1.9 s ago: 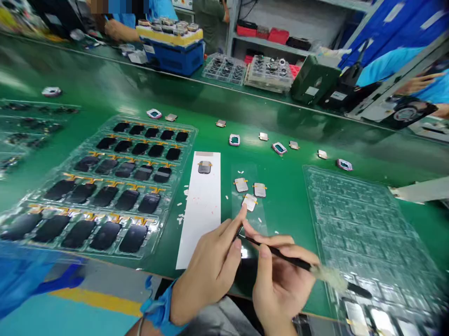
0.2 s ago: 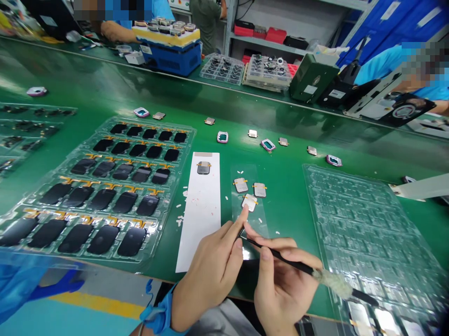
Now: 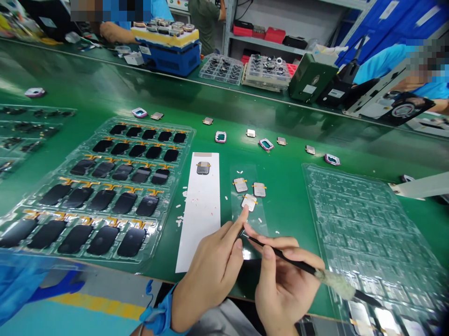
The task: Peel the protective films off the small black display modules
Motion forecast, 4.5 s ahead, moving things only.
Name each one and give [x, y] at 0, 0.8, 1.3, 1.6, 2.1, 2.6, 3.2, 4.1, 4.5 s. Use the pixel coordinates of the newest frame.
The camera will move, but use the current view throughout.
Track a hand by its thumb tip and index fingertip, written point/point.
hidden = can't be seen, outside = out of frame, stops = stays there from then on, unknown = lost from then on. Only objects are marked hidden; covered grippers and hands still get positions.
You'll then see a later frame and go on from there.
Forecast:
black tweezers with a wad of peeled film: [306, 268] [304, 267] [304, 267] [304, 270] [304, 272] [306, 276] [261, 244] [250, 124] [228, 117]
small black display module with silver back: [239, 236] [239, 239] [239, 239] [239, 240] [239, 243] [240, 242] [231, 237] [237, 136] [217, 126]
left hand: [239, 237]/[249, 202] [239, 239]/[248, 204] [239, 239]/[249, 205] [240, 240]/[249, 205] [241, 241]/[248, 205] [240, 238]/[251, 205] [231, 242]/[238, 208] [161, 244]/[162, 227] [111, 257]/[111, 262]
right hand: [269, 249]/[288, 256] [268, 249]/[286, 257] [267, 248]/[285, 256] [265, 250]/[285, 258] [266, 250]/[284, 260] [267, 252]/[286, 263] [245, 245]/[240, 237] [235, 128]/[234, 133] [212, 119]/[212, 123]

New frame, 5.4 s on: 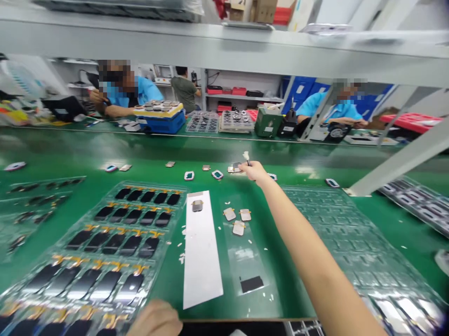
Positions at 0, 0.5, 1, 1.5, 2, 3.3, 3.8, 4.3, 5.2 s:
black tweezers with a wad of peeled film: [248, 162] [296, 167] [328, 222] [244, 222] [257, 232] [270, 264] [281, 260] [278, 268] [269, 266]
small black display module with silver back: [237, 167] [286, 171] [277, 174] stops
small black display module with silver back: [239, 228] [239, 228] [239, 228] [238, 230] [247, 238] [242, 282] [231, 286] [228, 267] [226, 262]
right hand: [241, 164]/[242, 164] [291, 168]/[294, 167] [307, 216]/[307, 220] [237, 233]/[242, 225] [245, 236]/[248, 237] [253, 271]/[255, 266] [267, 259]/[273, 260] [256, 260]/[265, 264] [247, 261]/[255, 260]

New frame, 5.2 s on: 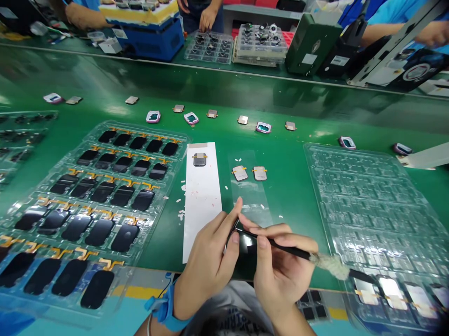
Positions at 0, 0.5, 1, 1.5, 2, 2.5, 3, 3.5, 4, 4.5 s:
black tweezers with a wad of peeled film: [300, 253] [299, 252] [300, 255] [299, 255] [301, 258] [300, 257] [307, 253] [316, 207] [331, 110] [417, 262]
small black display module with silver back: [233, 231] [233, 231] [234, 232] [234, 232] [236, 233] [236, 231] [235, 226] [274, 190] [309, 123] [292, 121]
left hand: [236, 231]/[244, 199] [235, 232]/[243, 200] [235, 231]/[244, 200] [237, 233]/[244, 200] [235, 231]/[246, 199] [236, 230]/[246, 200] [235, 232]/[243, 200] [234, 228]/[232, 191] unknown
right hand: [263, 237]/[280, 243] [263, 236]/[279, 244] [262, 237]/[278, 244] [261, 238]/[276, 245] [261, 240]/[276, 247] [261, 239]/[275, 248] [273, 240]/[280, 242] [290, 191]/[289, 199] [318, 114]/[323, 112] [385, 260]/[391, 261]

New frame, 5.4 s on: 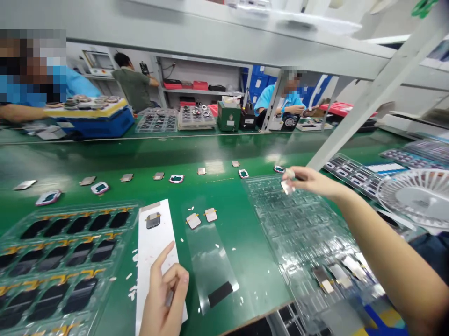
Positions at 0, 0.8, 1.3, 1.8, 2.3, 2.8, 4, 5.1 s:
black tweezers with a wad of peeled film: [295, 175] [204, 203] [195, 216] [194, 214] [213, 266] [257, 255] [261, 263] [241, 279]
small black display module with silver back: [194, 220] [194, 220] [194, 220] [199, 223] [185, 292] [219, 287] [213, 295] [197, 279]
small black display module with silver back: [286, 187] [247, 168] stops
left hand: [187, 266]/[173, 243] [158, 284]/[151, 265] [128, 319]/[119, 295] [129, 324]/[118, 301] [199, 293]/[191, 296] [226, 312]/[224, 320] [218, 294]/[216, 305] [203, 280]/[208, 246]
right hand: [282, 183]/[283, 182] [201, 210]/[202, 203] [200, 226]/[194, 215] [199, 228]/[198, 217] [187, 288]/[203, 286] [243, 265]/[244, 265] [243, 266]/[250, 266] [216, 270]/[224, 275]

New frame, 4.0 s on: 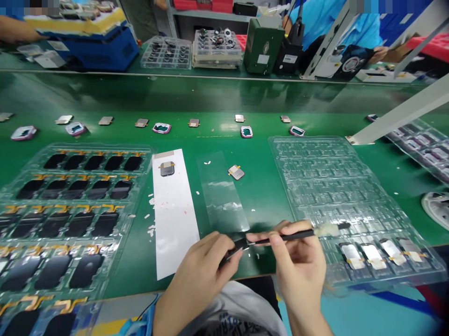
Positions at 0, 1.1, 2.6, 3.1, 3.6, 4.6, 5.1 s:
black tweezers with a wad of peeled film: [298, 235] [276, 251] [280, 255] [280, 262] [278, 262] hidden hidden
small black display module with silver back: [232, 250] [217, 235] [222, 235] [223, 234] [224, 234] [254, 169] [283, 110]
left hand: [236, 251]/[234, 259] [222, 236]/[228, 205] [223, 234]/[230, 204] [221, 234]/[227, 203] [221, 234]/[228, 203] [188, 219]/[185, 192] [68, 272]/[66, 240]
right hand: [271, 232]/[282, 235] [240, 233]/[253, 241] [249, 240]/[261, 245] [238, 242]/[247, 250] [236, 242]/[243, 250] unknown

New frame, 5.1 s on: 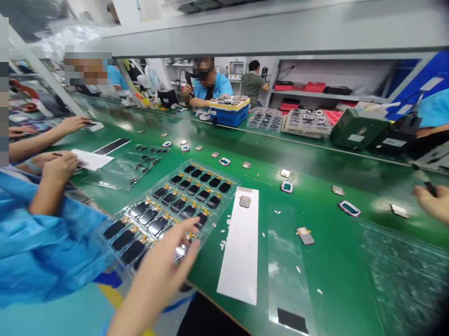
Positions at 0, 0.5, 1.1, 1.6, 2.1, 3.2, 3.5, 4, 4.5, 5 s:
black tweezers with a wad of peeled film: hidden hidden [310, 227] [343, 296] outside outside outside outside outside outside
small black display module with silver back: [305, 236] [305, 236] [303, 235] [301, 288] [289, 321] [294, 315] [295, 314] [294, 304] [289, 291] [286, 286]
left hand: [195, 244]/[198, 224] [168, 269]/[165, 262] [239, 280]/[247, 277] [303, 314]/[286, 284] [284, 321]/[288, 327] outside outside [290, 306]/[292, 310] [293, 297]/[308, 292] [288, 290]/[304, 268]

